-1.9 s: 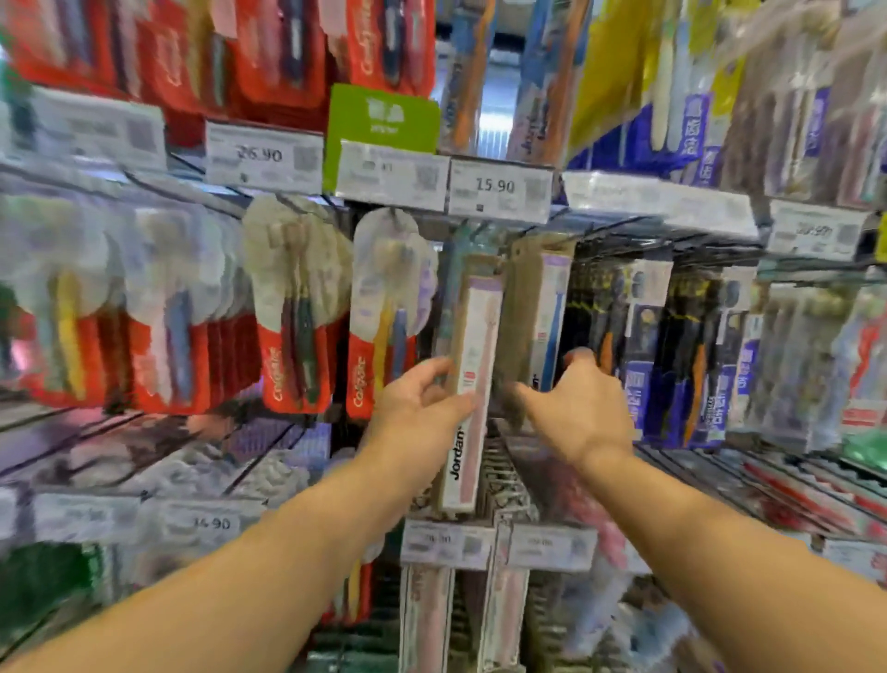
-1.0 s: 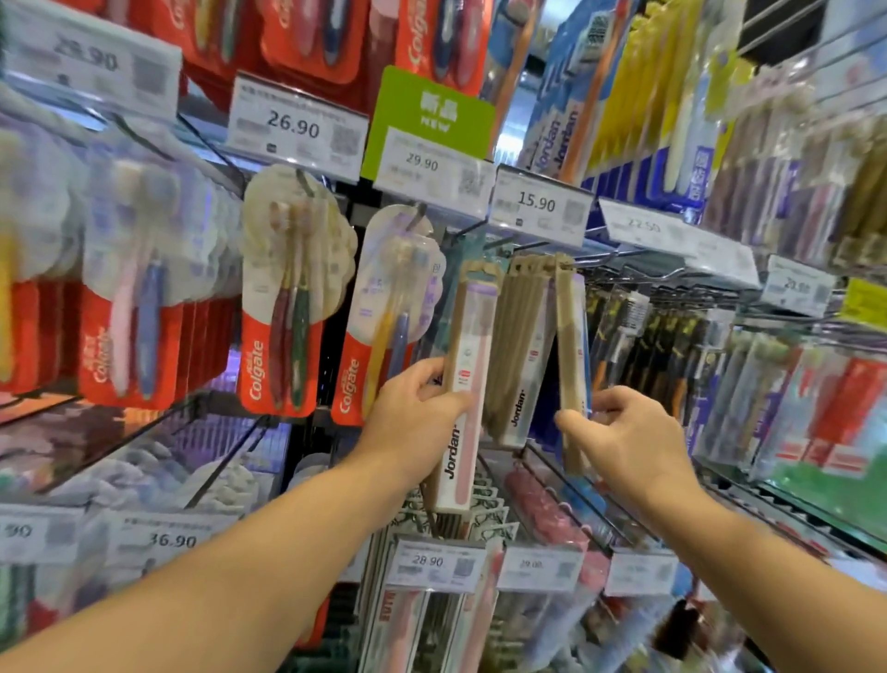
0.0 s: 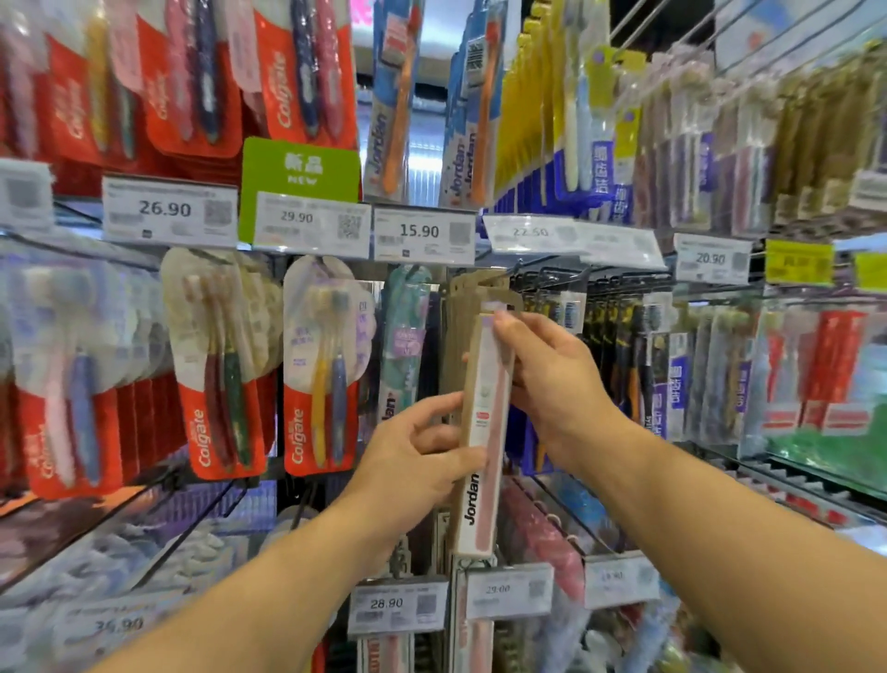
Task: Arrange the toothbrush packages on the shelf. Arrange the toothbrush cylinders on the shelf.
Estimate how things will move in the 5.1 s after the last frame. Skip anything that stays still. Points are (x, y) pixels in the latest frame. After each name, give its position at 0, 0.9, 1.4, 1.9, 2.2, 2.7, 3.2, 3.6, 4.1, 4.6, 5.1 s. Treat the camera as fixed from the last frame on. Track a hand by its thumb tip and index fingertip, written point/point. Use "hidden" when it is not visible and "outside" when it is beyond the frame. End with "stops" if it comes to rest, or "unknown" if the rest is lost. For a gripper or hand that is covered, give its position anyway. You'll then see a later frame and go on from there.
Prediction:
pink Jordan toothbrush box: (484, 427) (514, 393) (499, 374) (504, 407) hidden hidden hidden hidden hidden hidden hidden
left hand: (482, 453)/(471, 395) (510, 460)/(506, 427) (485, 444)/(477, 417) (501, 450)/(485, 449) outside outside outside outside outside outside outside
right hand: (492, 318)/(485, 324) (507, 286)/(501, 279) (500, 299)/(504, 300) (522, 445)/(524, 445) outside outside outside outside outside outside outside

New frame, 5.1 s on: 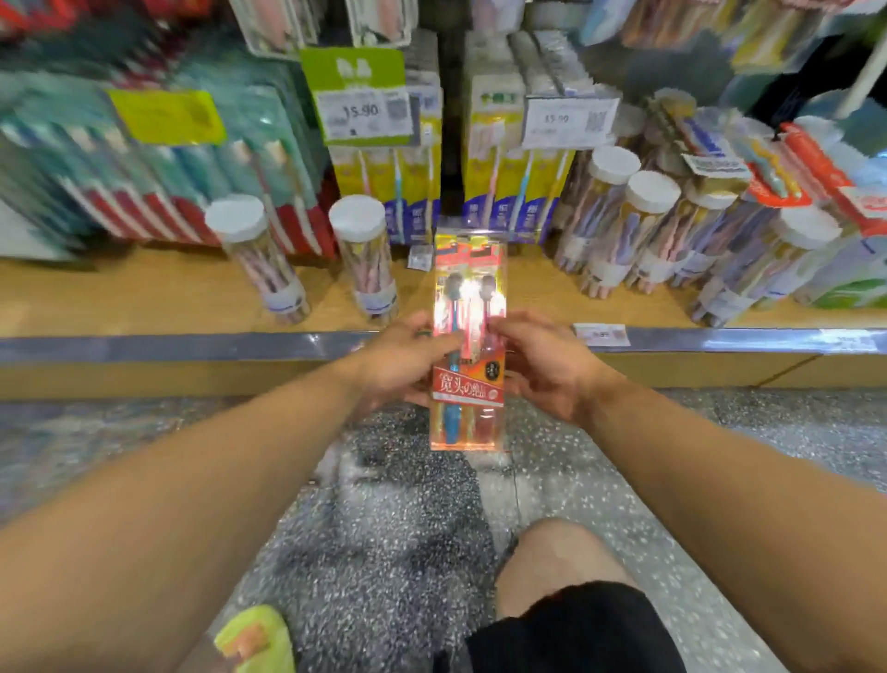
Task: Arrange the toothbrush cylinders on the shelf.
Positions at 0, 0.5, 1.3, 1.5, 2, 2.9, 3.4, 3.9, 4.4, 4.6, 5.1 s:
red-orange twin toothbrush pack: (468, 341) (320, 350) (278, 335) (337, 333) (541, 310) (548, 283) (570, 259) (465, 294) (169, 343) (135, 346) (262, 312)
clear toothbrush cylinder with white lid: (364, 260) (364, 260) (379, 258) (436, 264) (638, 281) (576, 248) stops
clear toothbrush cylinder with white lid: (258, 260) (258, 260) (258, 260) (258, 260) (258, 260) (258, 260) (258, 260) (258, 260) (263, 256) (270, 264) (363, 262)
left hand: (469, 337)/(467, 331) (354, 359)/(350, 332) (306, 350)/(297, 325) (354, 355)/(342, 328) (529, 336)/(514, 303) (530, 326)/(528, 297) (551, 306)/(554, 286) (468, 316)/(474, 312) (210, 370)/(230, 359) (188, 372)/(203, 360) (300, 332)/(303, 327)
right hand: (481, 325)/(481, 321) (357, 326)/(361, 322) (347, 251)/(387, 216) (409, 255)/(451, 221) (617, 257)/(673, 236) (562, 244)/(602, 226) (611, 262)/(647, 252) (525, 320)/(525, 322) (262, 300)/(292, 260) (244, 285)/(284, 253) (344, 288)/(366, 270)

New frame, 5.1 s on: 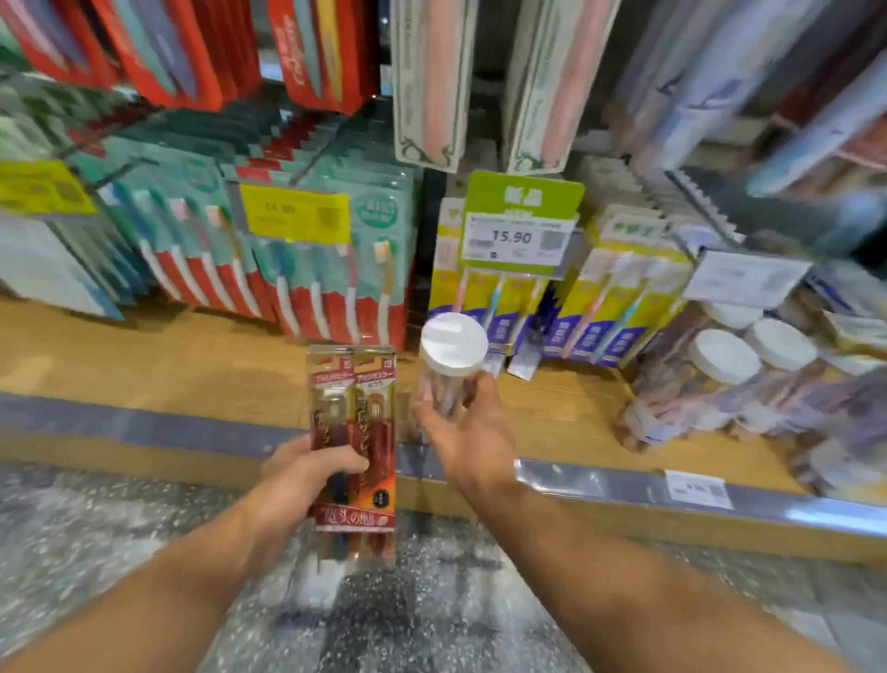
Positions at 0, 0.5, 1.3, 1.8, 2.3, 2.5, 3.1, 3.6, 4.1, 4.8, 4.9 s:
red-orange twin toothbrush pack: (353, 452) (601, 470) (695, 453) (707, 463) (774, 539) outside outside outside outside outside outside
clear toothbrush cylinder with white lid: (446, 375) (713, 441) (816, 425) outside stops
left hand: (375, 462)/(373, 448) (634, 488)/(617, 464) (698, 461)/(695, 445) (735, 436)/(705, 415) (812, 571)/(731, 506) outside/(885, 539) unknown
right hand: (421, 402)/(450, 386) (679, 461)/(715, 448) (774, 432)/(820, 437) (789, 396)/(723, 413) (830, 487)/(763, 487) outside unknown

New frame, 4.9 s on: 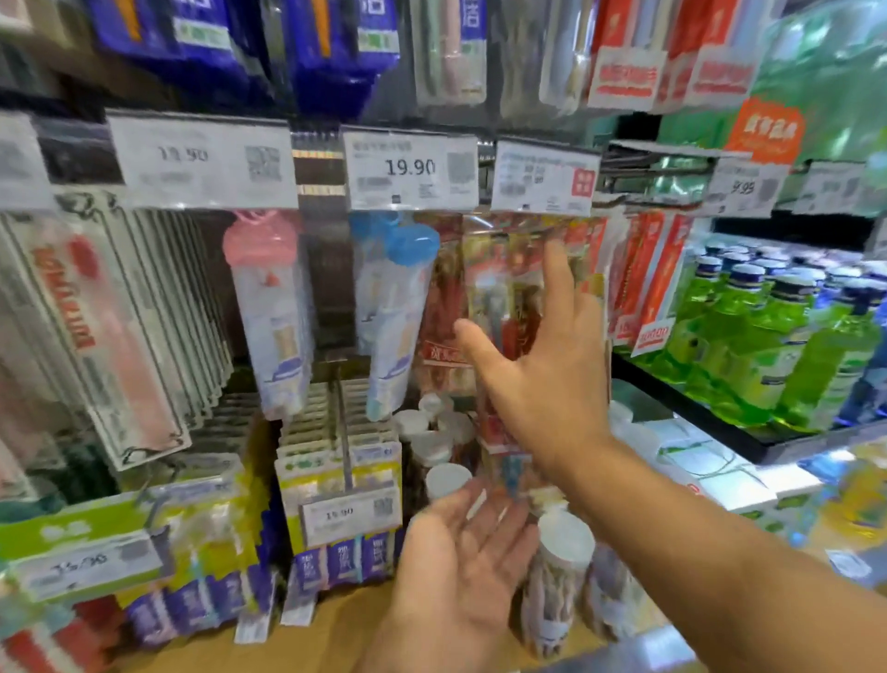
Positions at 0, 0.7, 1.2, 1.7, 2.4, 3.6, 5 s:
red-orange twin toothbrush pack: (506, 354) (521, 328) (526, 324) (534, 327) (519, 317) (505, 331) (472, 315)
left hand: (476, 493)/(501, 488) (502, 416)/(498, 383) (491, 402)/(477, 364) (493, 403)/(488, 358) (472, 387)/(459, 348) (468, 386)/(458, 348) (465, 379)/(438, 366)
right hand: (463, 324)/(555, 232) (471, 314)/(564, 217) (470, 312)/(519, 232) (491, 300)/(545, 226) (475, 270)/(529, 222) (518, 217)/(507, 205) (434, 333)/(486, 272)

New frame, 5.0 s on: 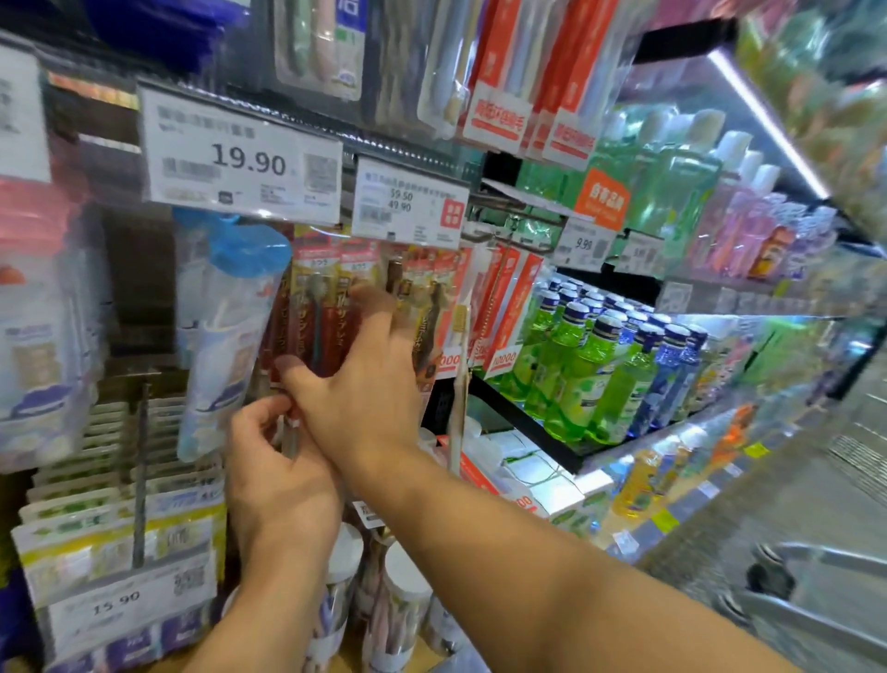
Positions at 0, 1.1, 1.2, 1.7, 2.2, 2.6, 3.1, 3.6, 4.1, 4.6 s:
red and white 10000 toothbrush pack: (485, 475) (485, 475) (485, 475) (485, 475) (485, 475) (496, 483) (493, 486) (515, 525) (435, 601) (378, 588)
left hand: (316, 408)/(283, 393) outside outside outside (417, 567)/(423, 569) (435, 528)/(438, 537) (464, 488)/(461, 492) (498, 507)/(484, 514) (455, 603)/(447, 574) (403, 593)/(396, 555)
right hand: (279, 357)/(348, 291) outside outside outside (512, 515)/(521, 537) (535, 495)/(526, 508) (516, 501)/(515, 504) (542, 585)/(528, 573) (483, 655)/(484, 649) (419, 615)/(418, 589)

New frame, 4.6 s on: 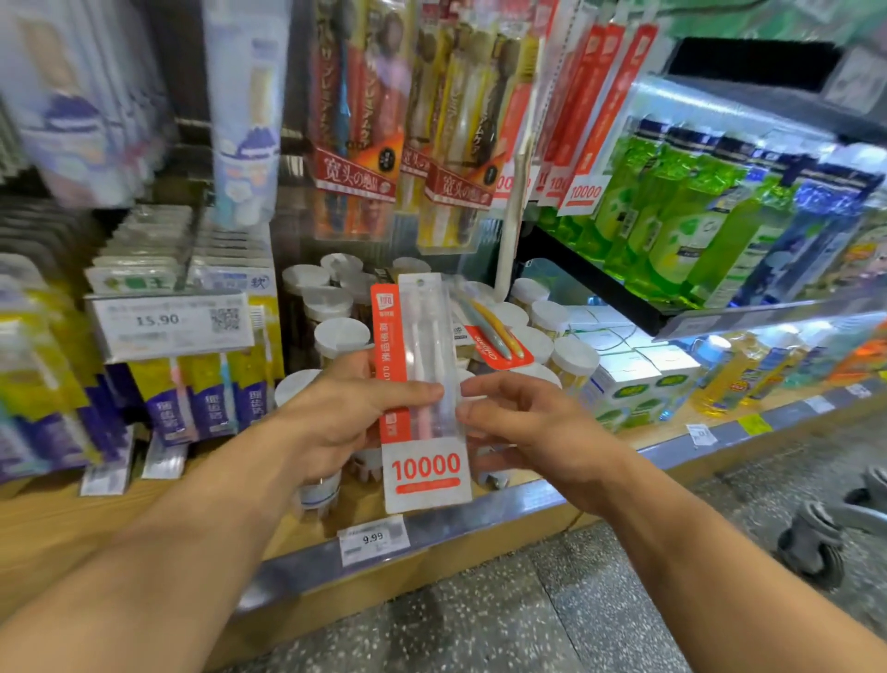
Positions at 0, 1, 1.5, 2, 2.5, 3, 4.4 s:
red and white 10000 toothbrush pack: (419, 393) (358, 362) (350, 367) (371, 369) (366, 260) (358, 261) (367, 276)
gold multicolor toothbrush pack: (424, 307) (425, 307) (433, 317) (462, 369) (395, 379) (377, 380) (404, 396)
Colgate twin toothbrush pack: (488, 330) (488, 330) (488, 330) (488, 330) (488, 330) (472, 315) (599, 411)
left hand: (442, 395)/(439, 367) (375, 351)/(373, 324) (366, 345)/(369, 331) (365, 330)/(379, 339) (424, 363)/(416, 342) (398, 385)/(399, 349) (409, 404)/(417, 377)
right hand: (456, 412)/(458, 397) (395, 330)/(438, 341) (439, 328)/(450, 341) (481, 422)/(465, 418) (415, 427)/(439, 413) (473, 343)/(465, 369) (569, 464)/(566, 441)

